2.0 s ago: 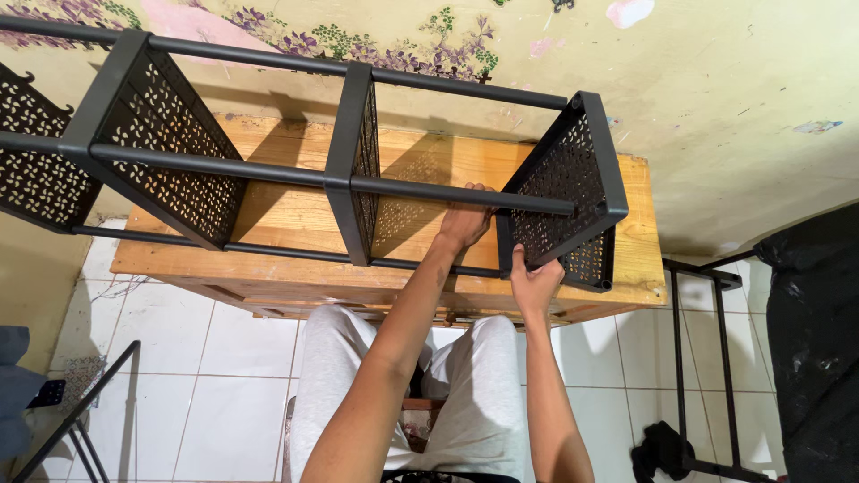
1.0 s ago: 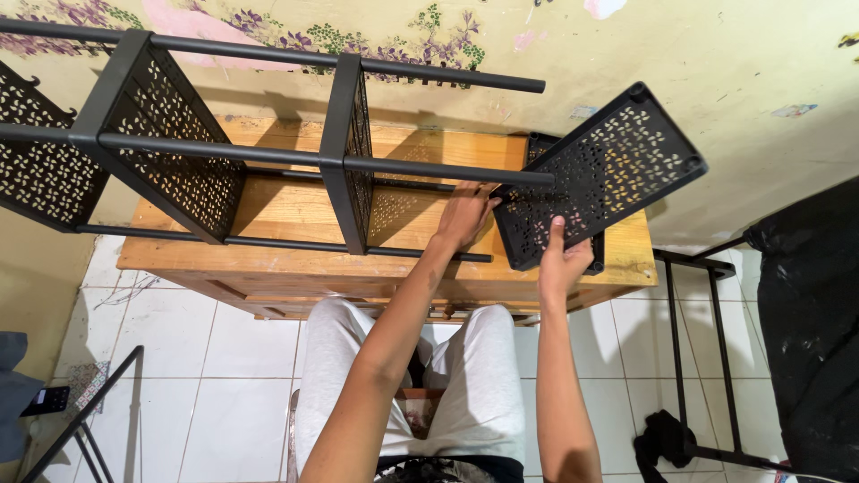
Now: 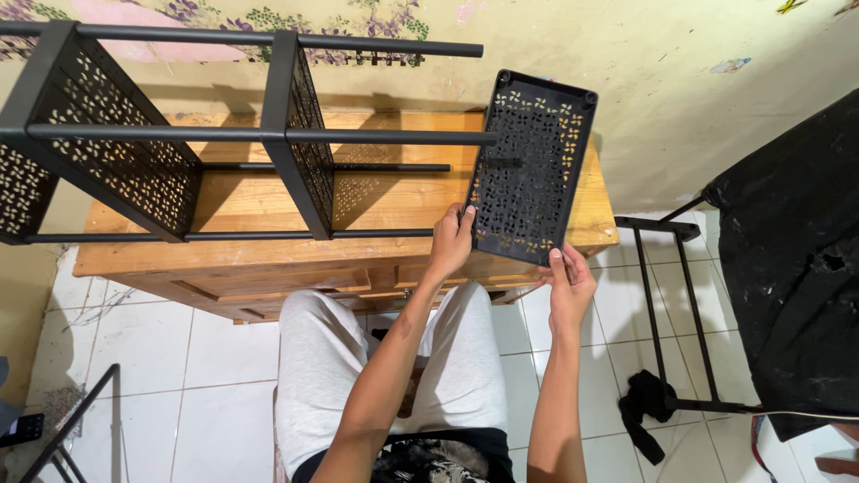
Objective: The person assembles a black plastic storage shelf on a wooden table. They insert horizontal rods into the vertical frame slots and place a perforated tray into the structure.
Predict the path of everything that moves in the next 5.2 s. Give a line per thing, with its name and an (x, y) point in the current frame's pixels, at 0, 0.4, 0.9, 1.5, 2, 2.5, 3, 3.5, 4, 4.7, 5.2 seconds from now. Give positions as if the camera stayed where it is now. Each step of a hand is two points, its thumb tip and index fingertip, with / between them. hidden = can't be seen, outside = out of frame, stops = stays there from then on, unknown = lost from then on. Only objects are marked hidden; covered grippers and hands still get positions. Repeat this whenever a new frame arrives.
left hand: (471, 205)/(471, 214) (489, 208)/(480, 187) (495, 201)/(482, 189) (510, 226)/(480, 194) (498, 237)/(484, 194) (497, 236)/(485, 194) (496, 234)/(492, 192) (495, 232)/(494, 212) (494, 234)/(492, 215) (503, 229)/(511, 224) (509, 233)/(514, 222)
right hand: (555, 253)/(557, 242) (568, 235)/(568, 226) (573, 223)/(575, 215) (577, 221)/(574, 215) (565, 227)/(574, 216) (559, 235)/(571, 217) (552, 235)/(573, 218) (547, 238)/(566, 216) (547, 241)/(563, 222) (536, 239)/(545, 214) (538, 239)/(545, 217)

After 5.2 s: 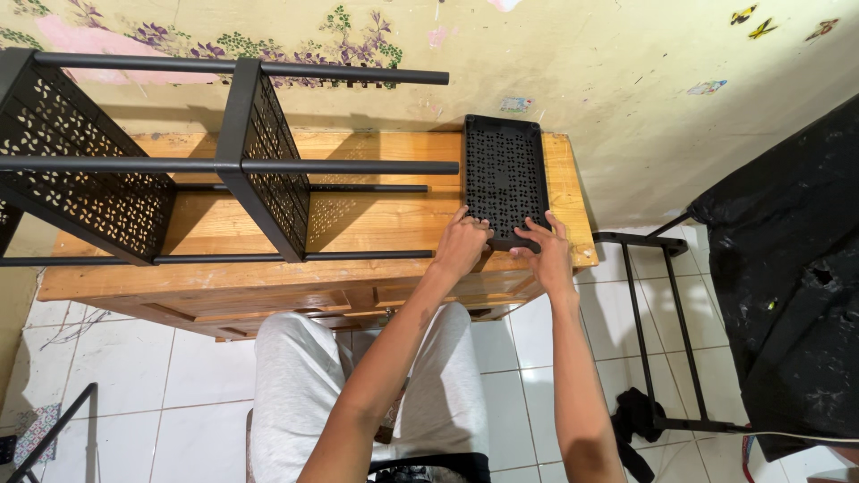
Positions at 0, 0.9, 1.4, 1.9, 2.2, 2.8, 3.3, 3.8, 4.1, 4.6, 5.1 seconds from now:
black perforated plastic tray: (505, 181) (506, 168) (509, 170) (515, 170) (511, 170) (517, 170) (518, 170) (513, 176) stops
short black rod: (352, 166) (352, 166) (352, 166) (352, 166) (352, 166) (352, 166) (352, 166) (352, 166) (352, 166) (372, 154) (375, 150)
left hand: (484, 247)/(489, 235) (493, 236)/(498, 226) (499, 239)/(501, 233) (504, 239)/(507, 233) (507, 239)/(508, 234) (504, 236)/(508, 230) (473, 243)/(488, 215) (383, 219)/(366, 224) (253, 139)/(230, 116) (267, 118)/(253, 88) (274, 145)/(279, 120)
right hand: (512, 252)/(518, 230) (523, 238)/(519, 221) (528, 242)/(522, 224) (534, 240)/(528, 223) (535, 244)/(529, 223) (534, 242)/(529, 219) (511, 240)/(519, 209) (411, 225)/(409, 210) (344, 182)/(336, 159) (276, 172)/(284, 146) (272, 157)/(272, 141)

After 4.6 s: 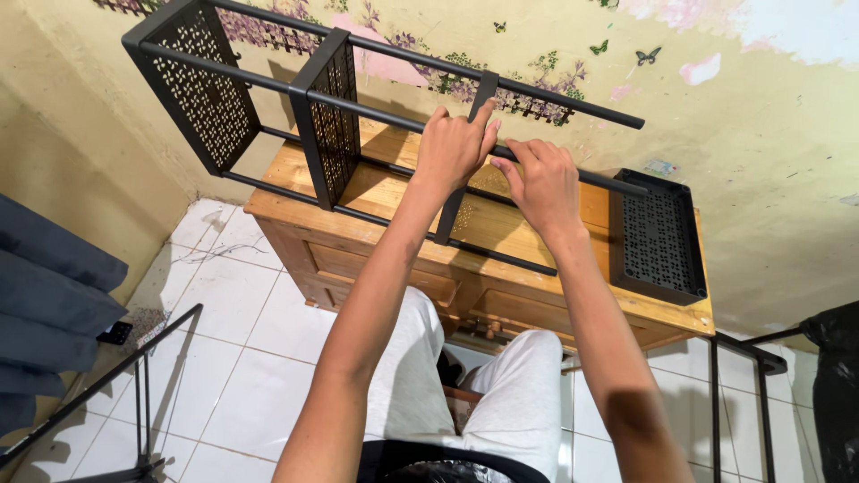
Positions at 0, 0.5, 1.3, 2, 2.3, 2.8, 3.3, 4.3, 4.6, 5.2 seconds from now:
left hand: (496, 121)/(492, 96) (496, 143)/(500, 125) (498, 145)/(493, 136) (498, 146)/(494, 137) (498, 146)/(493, 137) (496, 146)/(493, 138) (494, 147)/(494, 138) (495, 147)/(486, 119) (488, 141)/(485, 125) (485, 144)/(479, 131)
right hand: (494, 163)/(508, 145) (493, 151)/(499, 139) (494, 155)/(497, 140) (494, 155)/(497, 141) (493, 154)/(497, 140) (493, 154)/(496, 140) (489, 152)/(491, 143) (493, 158)/(492, 141) (490, 160)/(499, 134) (497, 157)/(501, 143)

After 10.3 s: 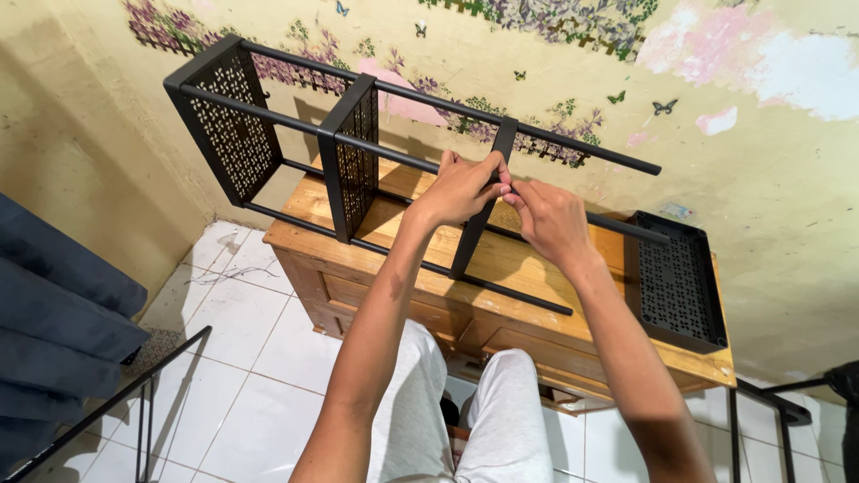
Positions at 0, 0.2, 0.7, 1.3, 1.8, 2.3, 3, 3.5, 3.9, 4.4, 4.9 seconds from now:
left hand: (508, 188)/(500, 179) (507, 187)/(499, 180) (507, 187)/(499, 180) (509, 186)/(499, 179) (509, 180)/(502, 170) (510, 177)/(500, 175) (512, 199)/(503, 152) (506, 204)/(488, 163) (504, 205)/(490, 167) (504, 202)/(491, 169) (507, 192)/(491, 172)
right hand: (506, 197)/(512, 188) (503, 204)/(515, 188) (502, 199)/(509, 192) (507, 200)/(515, 189) (511, 203)/(520, 193) (511, 206)/(521, 189) (520, 198)/(525, 188) (513, 196)/(518, 188) (506, 201)/(512, 195) (508, 197)/(519, 200) (518, 212)/(522, 190)

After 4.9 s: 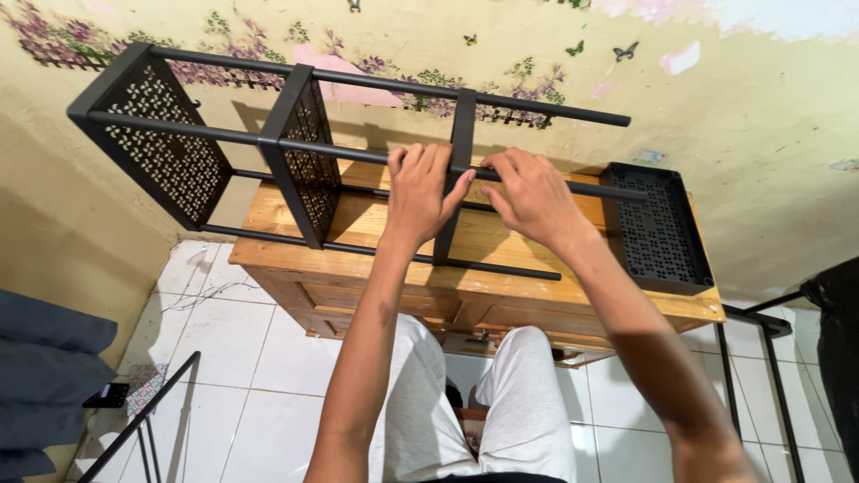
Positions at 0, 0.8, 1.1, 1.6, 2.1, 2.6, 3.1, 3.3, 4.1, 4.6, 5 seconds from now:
short black rod: (560, 185) (558, 183) (557, 187) (555, 187) (564, 184) (562, 186) (565, 185) (567, 186) (619, 227) (613, 205) (623, 226)
left hand: (473, 171)/(452, 152) (472, 159)/(446, 157) (470, 157)/(445, 161) (469, 159)/(445, 164) (479, 163)/(449, 166) (479, 163)/(450, 165) (478, 162)/(451, 161) (480, 159)/(453, 157) (550, 199)/(549, 172) (558, 175)/(560, 175) (555, 186)/(570, 189)
right hand: (487, 190)/(489, 167) (482, 180)/(481, 163) (479, 181)/(479, 163) (475, 186)/(483, 168) (484, 180)/(491, 173) (482, 191)/(489, 166) (487, 174)/(486, 168) (489, 172)/(491, 168) (553, 202)/(552, 181) (624, 217)/(636, 206) (657, 247)/(665, 248)

